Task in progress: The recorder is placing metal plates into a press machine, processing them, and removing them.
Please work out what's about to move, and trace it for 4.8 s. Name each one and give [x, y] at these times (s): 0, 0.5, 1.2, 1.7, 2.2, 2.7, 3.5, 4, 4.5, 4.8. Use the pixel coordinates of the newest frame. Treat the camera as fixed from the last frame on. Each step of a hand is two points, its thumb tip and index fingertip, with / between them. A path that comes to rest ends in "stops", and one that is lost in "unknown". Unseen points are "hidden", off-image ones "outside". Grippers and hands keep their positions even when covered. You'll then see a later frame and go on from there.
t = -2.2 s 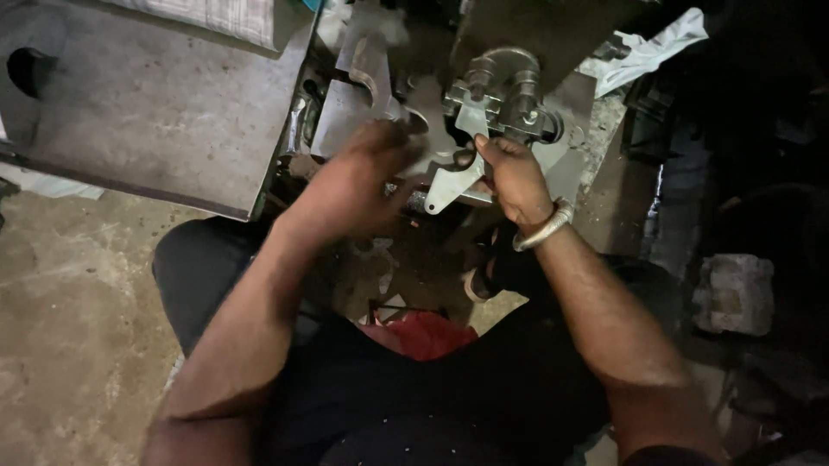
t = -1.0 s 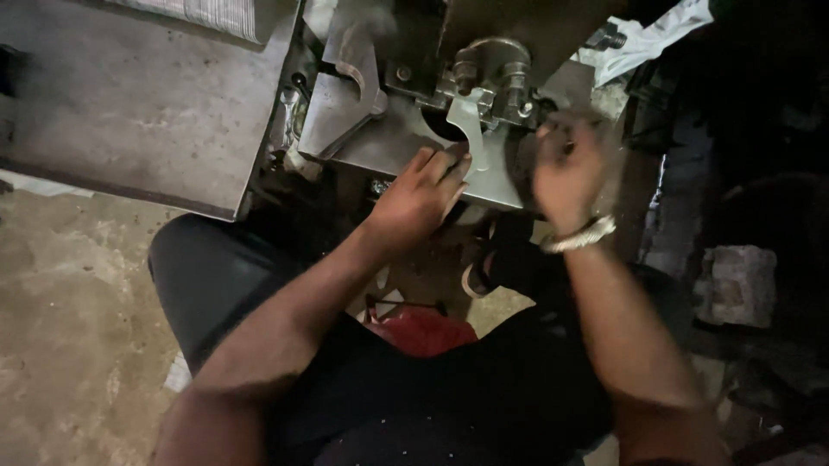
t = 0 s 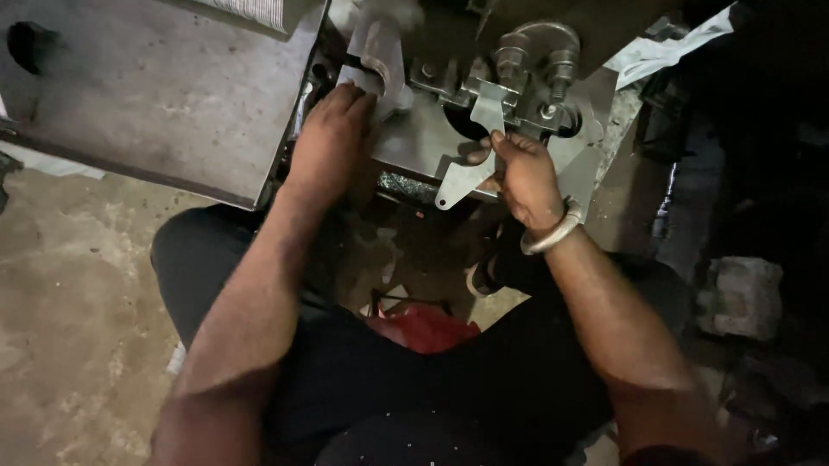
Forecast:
notched flat metal plate: [487, 150] [486, 151] [595, 144] [594, 139] [592, 132] [592, 132] [592, 132] [592, 132] hidden hidden
notched flat metal plate: [392, 85] [419, 110] [503, 152] [498, 151] [487, 160] [456, 221] [489, 155] [491, 158] [589, 158] [595, 130]
notched flat metal plate: hidden hidden [395, 88] [395, 88] [395, 88] [395, 88] [395, 88] [459, 137] [499, 152] [500, 144]
left hand: [372, 126]/[373, 97] [408, 152]/[418, 120] [481, 198]/[493, 169] [481, 200]/[491, 168] [420, 129]/[417, 106] [373, 129]/[374, 108] [371, 139]/[379, 110] [432, 180]/[445, 147] [480, 198]/[490, 167] [479, 200]/[489, 165]
right hand: [496, 134]/[481, 146] [491, 139]/[484, 148] [603, 128]/[605, 125] [546, 161]/[550, 136] [497, 177]/[491, 184] [464, 184]/[452, 195] [499, 141]/[486, 152] [500, 148]/[491, 155] [604, 146]/[600, 147] [596, 124]/[608, 120]

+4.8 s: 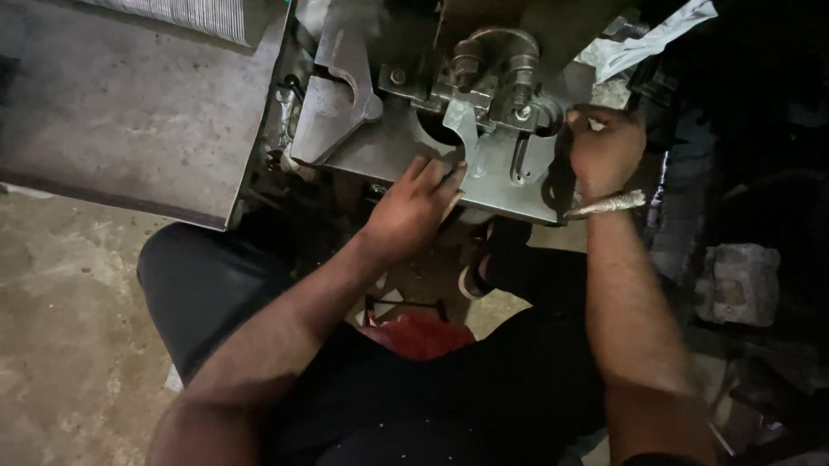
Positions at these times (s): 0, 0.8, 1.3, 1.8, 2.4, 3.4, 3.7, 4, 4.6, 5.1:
notched flat metal plate: [470, 142] [447, 170] [461, 144] [453, 154] [562, 126] [557, 117] [557, 117] [557, 117] hidden hidden
notched flat metal plate: [364, 96] [364, 96] [364, 96] [386, 122] [462, 142] [442, 169] [464, 150] [459, 150] [478, 168] [566, 126]
notched flat metal plate: hidden hidden hidden [350, 93] [350, 93] [350, 93] [350, 93] [350, 93] [429, 155] [466, 142]
left hand: [455, 201]/[462, 164] [440, 184]/[435, 142] [338, 141]/[341, 106] [372, 161]/[376, 134] [450, 198]/[453, 166] [435, 190]/[426, 135] [342, 141]/[330, 98] [336, 139]/[341, 106] [432, 197]/[432, 166] [450, 199]/[454, 163]
right hand: [571, 115]/[582, 110] [459, 190]/[452, 178] [465, 123]/[455, 136] [462, 133]/[452, 142] [578, 114]/[576, 113] [462, 201]/[452, 181] [470, 136]/[457, 150] [467, 130]/[455, 144] [496, 161]/[489, 160] [578, 111]/[581, 107]

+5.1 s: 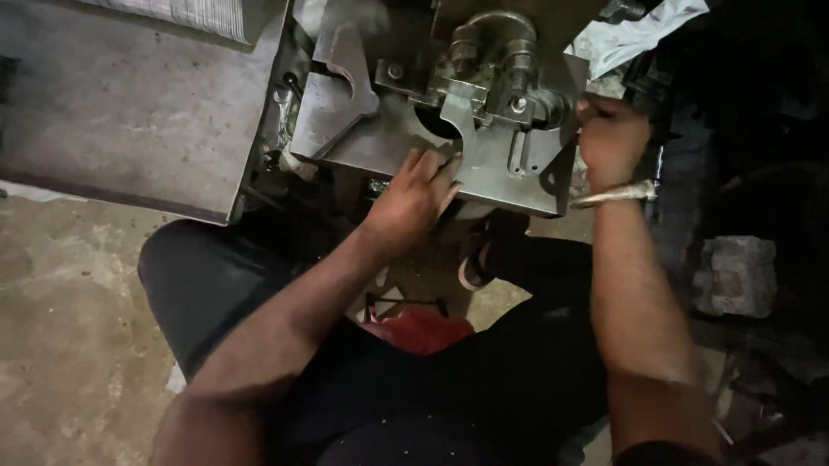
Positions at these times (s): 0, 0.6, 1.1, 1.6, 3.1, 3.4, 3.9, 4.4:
notched flat metal plate: [469, 137] [473, 142] [464, 173] [460, 147] [562, 113] stops
notched flat metal plate: [361, 93] [361, 93] [361, 93] [361, 93] [468, 145] [453, 150] [453, 153] [448, 145]
left hand: [453, 194]/[457, 158] [461, 194]/[463, 159] [380, 132]/[366, 95] [338, 131]/[344, 102] [451, 196]/[459, 159] [448, 197]/[446, 163] [338, 142]/[335, 106] [342, 131]/[339, 106]
right hand: [580, 106]/[583, 102] [494, 172]/[493, 137] [466, 164]/[458, 174] [467, 123]/[456, 138] [524, 151]/[525, 128] [459, 187]/[450, 153] [463, 129]/[453, 142] [461, 123]/[450, 137]

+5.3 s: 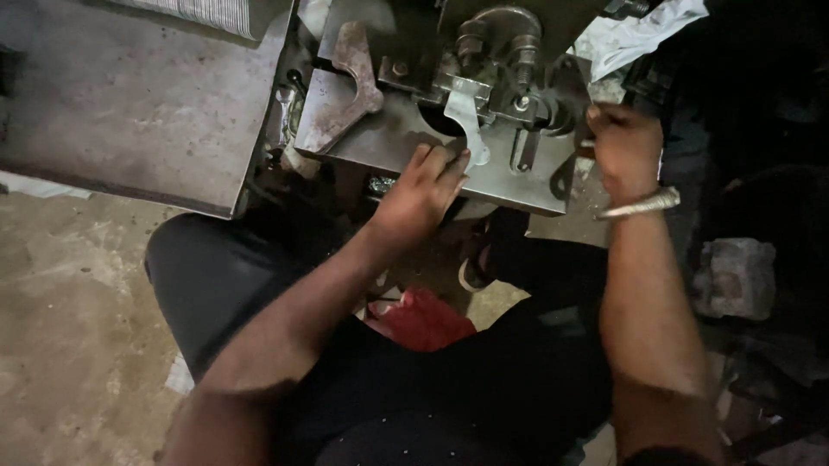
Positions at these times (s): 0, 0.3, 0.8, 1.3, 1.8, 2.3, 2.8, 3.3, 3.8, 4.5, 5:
notched flat metal plate: [579, 116] [570, 98] [547, 103] [547, 103] [547, 103] [547, 103] [547, 103] hidden hidden hidden hidden
notched flat metal plate: [474, 141] [465, 135] [462, 134] [461, 134] [448, 157] [451, 144] [450, 149] [557, 121] [547, 101] stops
rust-spotted notched metal plate: [365, 91] [365, 91] [365, 91] [365, 91] [365, 91] [365, 91] [423, 140] [461, 138] [461, 133] [452, 165] [457, 142]
left hand: [458, 186]/[466, 155] [445, 186]/[458, 158] [451, 184]/[457, 154] [455, 185]/[458, 158] [346, 120]/[325, 89] [332, 147]/[335, 104] [399, 181]/[407, 151] [442, 187]/[452, 154] [445, 190]/[453, 152] [366, 122]/[355, 88] [331, 128]/[338, 100]
right hand: [590, 108]/[589, 107] [569, 100]/[593, 92] [496, 144]/[529, 125] [472, 191]/[491, 134] [451, 145]/[442, 153] [459, 128]/[448, 135] [462, 137]/[454, 143] [574, 112]/[573, 111] [558, 121]/[562, 104] [454, 151]/[445, 164] [464, 116]/[453, 131]

